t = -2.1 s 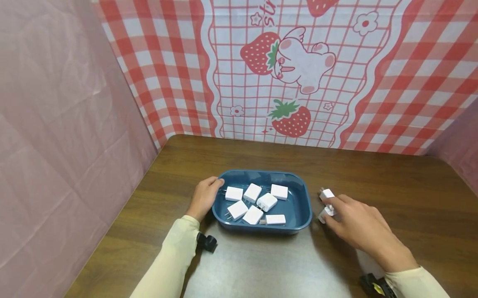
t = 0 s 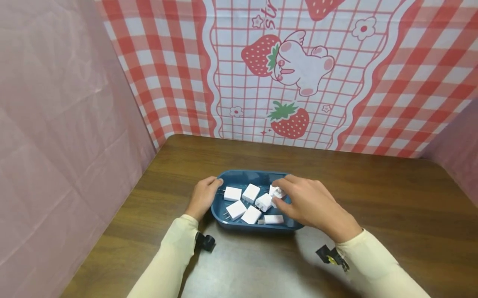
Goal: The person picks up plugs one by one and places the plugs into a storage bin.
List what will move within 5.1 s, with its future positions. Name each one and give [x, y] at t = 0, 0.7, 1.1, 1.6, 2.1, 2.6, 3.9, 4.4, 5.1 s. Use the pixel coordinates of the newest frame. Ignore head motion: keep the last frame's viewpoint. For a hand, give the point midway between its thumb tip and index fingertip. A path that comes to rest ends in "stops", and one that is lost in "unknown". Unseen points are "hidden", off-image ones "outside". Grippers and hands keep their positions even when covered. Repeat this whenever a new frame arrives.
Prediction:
white charger plug: [277, 192] [246, 187] [237, 183] stops
right hand: [276, 195] [244, 187] [238, 180] [238, 173] [252, 173] [276, 171] [327, 187] [327, 190] [325, 196]

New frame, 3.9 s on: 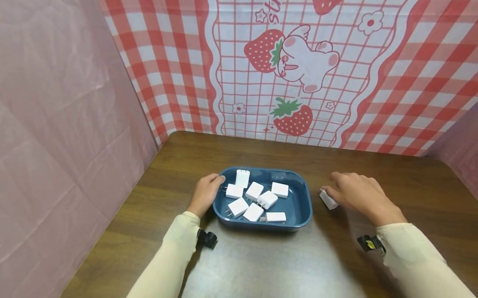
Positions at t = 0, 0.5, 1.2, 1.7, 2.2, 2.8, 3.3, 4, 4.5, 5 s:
white charger plug: [329, 199] [329, 199] [327, 194] [331, 193] [328, 182] [310, 176] [288, 187] [291, 207] stops
right hand: [330, 186] [330, 188] [328, 194] [332, 191] [328, 182] [310, 174] [289, 185] [287, 188] [294, 187] [308, 189]

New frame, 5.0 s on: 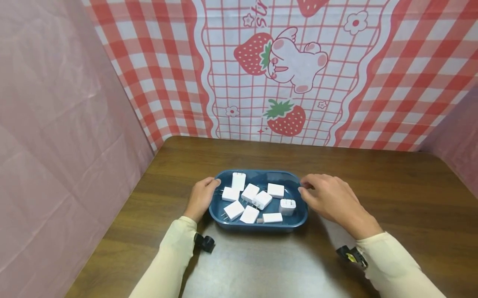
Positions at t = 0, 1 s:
right hand: [303, 188] [330, 193]

